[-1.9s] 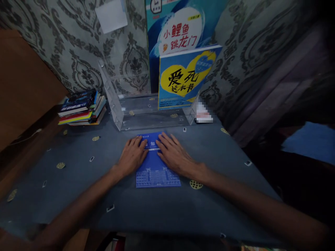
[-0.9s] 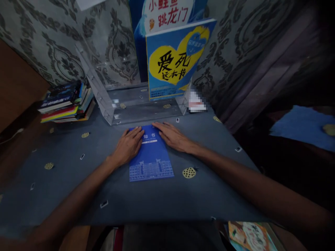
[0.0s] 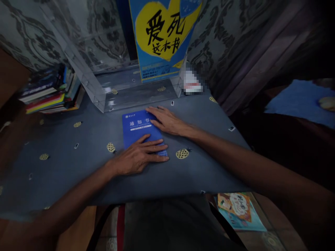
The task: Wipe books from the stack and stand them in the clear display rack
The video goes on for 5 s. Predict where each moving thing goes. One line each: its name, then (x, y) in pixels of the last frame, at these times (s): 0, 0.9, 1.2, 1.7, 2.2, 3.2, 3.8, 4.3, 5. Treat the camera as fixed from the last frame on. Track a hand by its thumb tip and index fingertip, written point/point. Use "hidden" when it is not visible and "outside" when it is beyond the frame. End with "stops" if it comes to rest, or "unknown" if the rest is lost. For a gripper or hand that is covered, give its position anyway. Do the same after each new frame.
blue notice booklet with white lettering: (143, 136) (143, 136) (143, 136) (143, 136) (143, 138) (125, 115) (90, 86) (63, 26) (75, 20)
left hand: (147, 157)/(169, 160) (116, 165)/(132, 165) (116, 165)/(132, 165) (125, 153)/(133, 145) (127, 128)/(124, 115) (102, 121)/(115, 121) (63, 90)/(78, 97) (43, 45)/(60, 51) (60, 32)/(67, 31)
right hand: (151, 120)/(144, 110) (139, 135)/(130, 133) (127, 131)/(121, 123) (145, 136)/(145, 122) (147, 137)/(145, 123) (149, 108)/(152, 115) (116, 85)/(117, 89) (95, 27)/(96, 26) outside

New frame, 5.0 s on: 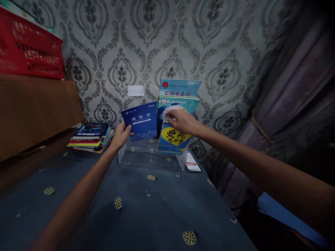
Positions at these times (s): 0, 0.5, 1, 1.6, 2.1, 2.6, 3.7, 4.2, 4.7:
blue notice booklet with white lettering: (141, 122) (154, 122) (160, 124) (175, 122) (178, 124) (176, 121) (177, 121) stops
left hand: (133, 124)/(134, 122) (145, 124)/(146, 122) (153, 126)/(154, 121) (162, 130)/(163, 129) (163, 142)/(168, 132) (165, 136)/(167, 129) unknown
right hand: (167, 119)/(163, 118) (172, 124)/(168, 120) unknown

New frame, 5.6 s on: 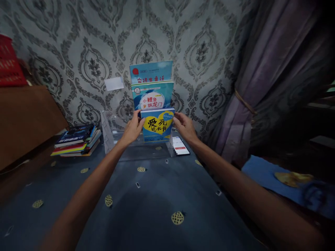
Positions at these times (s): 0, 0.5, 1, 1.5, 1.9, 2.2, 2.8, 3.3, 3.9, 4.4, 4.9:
dark blue military sports book: (75, 135) (75, 135) (75, 135) (76, 133) (76, 132) (76, 133) (72, 138) (75, 139) (76, 154) (88, 173) (96, 178)
right hand: (172, 118)/(170, 113) (156, 152)/(153, 151) (145, 175)/(141, 175) stops

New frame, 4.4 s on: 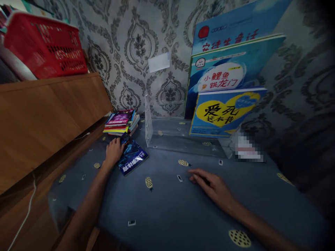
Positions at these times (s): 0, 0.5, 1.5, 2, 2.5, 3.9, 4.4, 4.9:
dark blue military sports book: (129, 153) (136, 159) (177, 173) (181, 180) (194, 188) (225, 200) (223, 198) (220, 199)
left hand: (124, 144)/(121, 141) (124, 153)/(120, 152) (156, 175)/(154, 172) (161, 169)/(158, 170) (179, 204)/(174, 203) (196, 183)/(192, 183) (195, 185)/(197, 178) (195, 183)/(196, 176)
right hand: (192, 174)/(185, 174) (192, 175)/(185, 173) (193, 179)/(187, 176) (196, 177)/(196, 181) (203, 172)/(200, 173) (236, 182)/(231, 180) (235, 181)/(230, 180) (238, 180)/(234, 177)

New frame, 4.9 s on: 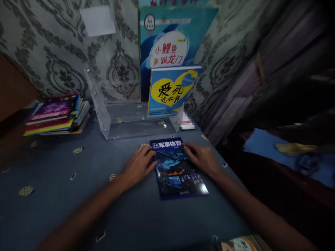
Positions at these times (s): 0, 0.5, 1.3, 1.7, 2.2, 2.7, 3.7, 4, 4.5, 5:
left hand: (157, 162)/(157, 155) (155, 160)/(155, 155) (157, 159)/(156, 152) (157, 159)/(155, 152) (164, 157)/(172, 153) (176, 153)/(187, 150) (197, 200)/(207, 193) (192, 198)/(198, 189) (185, 202)/(191, 187) (174, 151)/(176, 146)
right hand: (184, 147)/(181, 145) (184, 148)/(181, 145) (167, 148)/(158, 140) (186, 140)/(178, 134) (188, 137)/(179, 132) (187, 138)/(179, 135) (186, 140)/(179, 135) (185, 142)/(178, 135) (186, 141)/(178, 135) (179, 150)/(175, 148)

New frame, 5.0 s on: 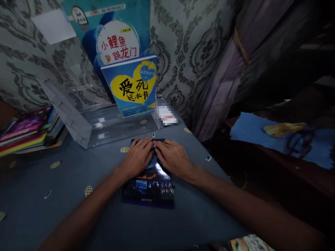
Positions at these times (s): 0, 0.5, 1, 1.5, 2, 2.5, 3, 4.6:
right hand: (156, 149)/(153, 147) (163, 141)/(160, 140) (168, 138)/(162, 134) (168, 134)/(164, 131) (168, 132)/(163, 131) (164, 139)/(159, 138) (166, 138)/(161, 137) unknown

